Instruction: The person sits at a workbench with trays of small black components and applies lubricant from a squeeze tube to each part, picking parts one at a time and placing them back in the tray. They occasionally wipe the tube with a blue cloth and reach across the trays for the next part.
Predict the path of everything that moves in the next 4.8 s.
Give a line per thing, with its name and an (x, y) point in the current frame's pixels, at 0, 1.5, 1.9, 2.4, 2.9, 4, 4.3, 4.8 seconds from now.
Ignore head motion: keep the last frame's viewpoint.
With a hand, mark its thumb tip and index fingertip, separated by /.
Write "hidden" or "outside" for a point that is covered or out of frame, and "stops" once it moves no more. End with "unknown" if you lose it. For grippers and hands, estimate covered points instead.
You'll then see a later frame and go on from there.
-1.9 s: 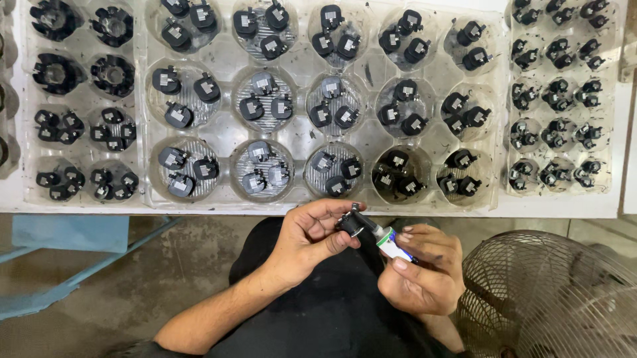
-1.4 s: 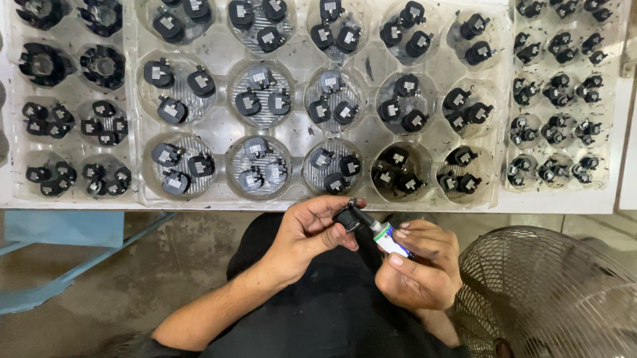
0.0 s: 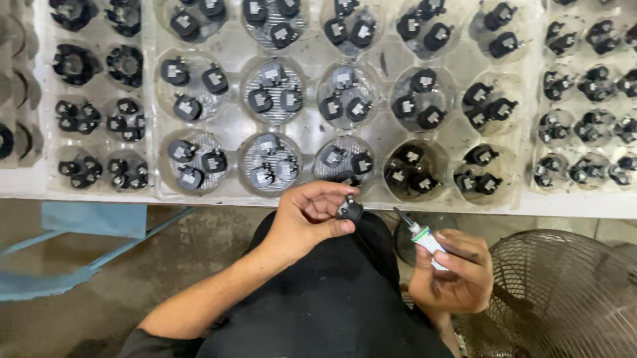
white squeeze tube with nozzle: (428, 245) (497, 219) (501, 217) (503, 228) (465, 233) (414, 245) stops
small black coil component: (349, 210) hidden hidden (486, 27) stops
small black coil component: (499, 16) (499, 16) (488, 43) (474, 80) (388, 200) (365, 206) stops
left hand: (349, 225)/(353, 192) (451, 43)/(453, 20) (479, 9)/outside (486, 102)/(488, 78) (408, 218)/(399, 175) (365, 225)/(369, 185) stops
right hand: (419, 241)/(443, 253) (487, 220)/(513, 223) (489, 216)/(516, 221) (488, 227)/(519, 232) (454, 234)/(489, 242) (404, 242)/(426, 256) (403, 242)/(425, 257) (414, 243)/(429, 254)

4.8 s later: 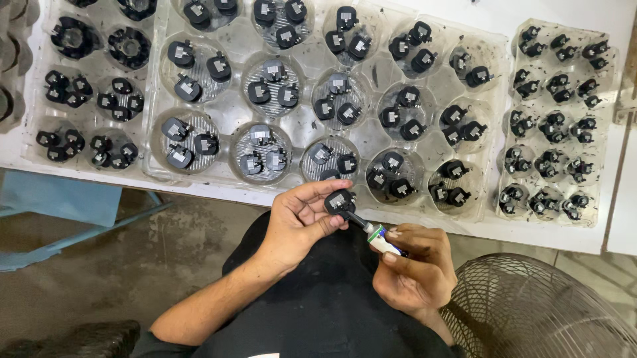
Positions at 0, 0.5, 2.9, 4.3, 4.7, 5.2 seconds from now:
white squeeze tube with nozzle: (383, 243) (405, 244) (501, 241) (87, 258) (15, 262) outside
small black coil component: (339, 202) (365, 220) hidden hidden hidden hidden
light blue chair: (58, 214) (58, 214) (58, 214) (58, 214) (55, 221) (56, 282)
left hand: (341, 220)/(346, 184) (359, 231)/(370, 203) unknown
right hand: (381, 242)/(393, 251) (397, 242)/(418, 256) (489, 239)/(516, 248) (93, 261)/(89, 258) (22, 265)/(12, 260) (1, 242)/outside

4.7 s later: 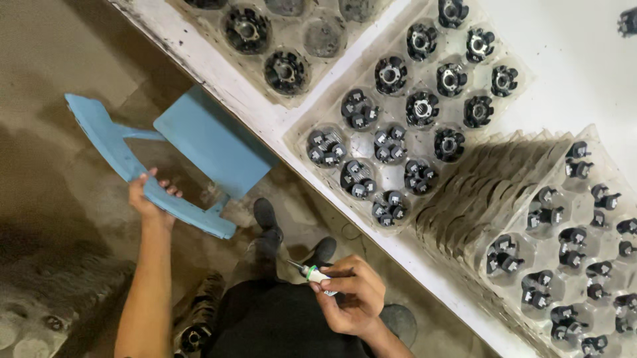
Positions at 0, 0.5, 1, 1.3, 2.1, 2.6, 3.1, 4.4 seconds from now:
white squeeze tube with nozzle: (318, 277) (318, 248) (361, 195) (364, 172) (288, 100) (306, 118) (260, 116) (226, 121)
light blue chair: (179, 157) (141, 213) (134, 224) (258, 157) stops
left hand: (136, 168)/(154, 162) (78, 255)/(90, 251) (73, 262)/(27, 279) (160, 207)/(124, 189) (165, 143)/(178, 131) (166, 130)/(175, 118) (180, 85)/(186, 71) (205, 76)/(208, 66)
right hand: (315, 280)/(328, 281) (316, 254)/(328, 253) (360, 200)/(373, 198) (362, 176)/(377, 173) (285, 100)/(298, 94) (298, 122)/(313, 116) (260, 122)/(276, 116) (221, 123)/(231, 125)

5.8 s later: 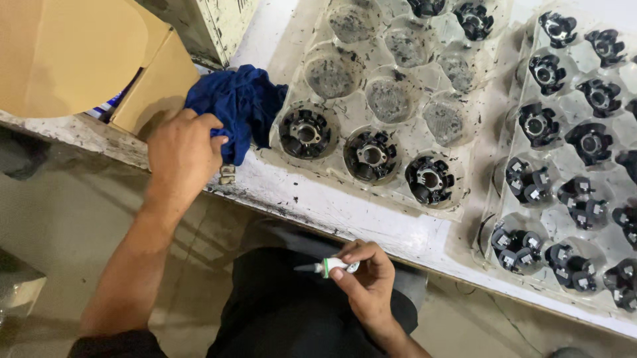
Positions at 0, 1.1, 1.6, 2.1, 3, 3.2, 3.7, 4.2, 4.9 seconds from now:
white squeeze tube with nozzle: (336, 266) (286, 220) (287, 225) (281, 220) (280, 235) (285, 232) (290, 233) (293, 238) (293, 243)
blue cloth: (235, 107) (244, 160) (251, 169) (249, 179) (259, 191) (264, 191) (270, 191) (274, 194) (276, 194)
left hand: (222, 137)/(218, 124) (251, 205)/(249, 194) (250, 211)/(252, 183) (252, 211)/(251, 200) (245, 226)/(257, 209) (252, 221)/(261, 205) (266, 221)/(271, 208) (269, 222)/(277, 212) (275, 213)/(275, 206)
right hand: (333, 272)/(347, 261) (287, 227)/(300, 221) (281, 227)/(285, 213) (276, 225)/(281, 211) (273, 246)/(276, 241) (280, 244)/(280, 242) (288, 237)/(280, 246) (281, 248)/(279, 252) (296, 251)/(288, 259)

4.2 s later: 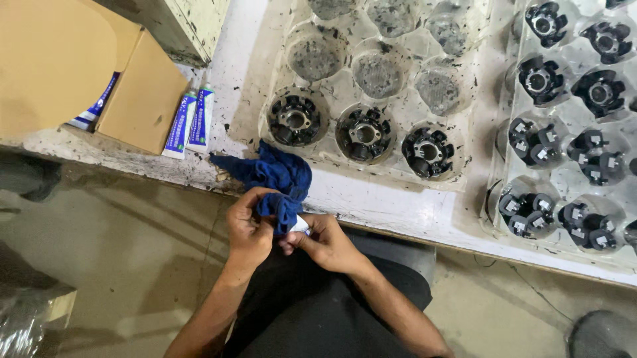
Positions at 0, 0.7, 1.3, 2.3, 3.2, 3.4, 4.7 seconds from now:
white squeeze tube with nozzle: (298, 226) (297, 231) (305, 226) (300, 238) (288, 254) (295, 247) (262, 190)
blue cloth: (274, 184) (276, 184) (278, 186) (282, 191) (277, 201) (276, 200) (254, 182)
left hand: (272, 212)/(278, 201) (277, 203)/(276, 196) (277, 214)/(284, 203) (266, 230)/(281, 210) (262, 227)/(265, 204) (265, 223)/(267, 208) (224, 197)/(223, 176)
right hand: (287, 237)/(286, 241) (301, 238)/(295, 247) (297, 238)/(292, 239) (305, 245)/(301, 247) (302, 276)/(292, 267) (297, 269)/(299, 259) (349, 228)/(356, 210)

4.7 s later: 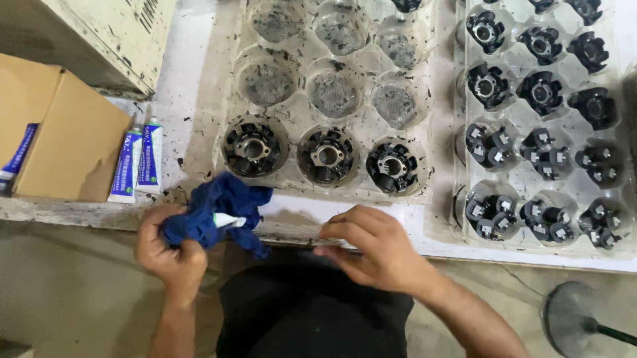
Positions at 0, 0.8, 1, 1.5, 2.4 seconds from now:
white squeeze tube with nozzle: (226, 220) (246, 207) (250, 208) (250, 206) (247, 204)
blue cloth: (217, 213) (236, 212) stops
round black stator: hidden hidden hidden (209, 39) outside
left hand: (185, 233)/(181, 212) (215, 218)/(209, 200) (219, 219)/(212, 204) (219, 218)/(213, 202) (213, 212)/(211, 200)

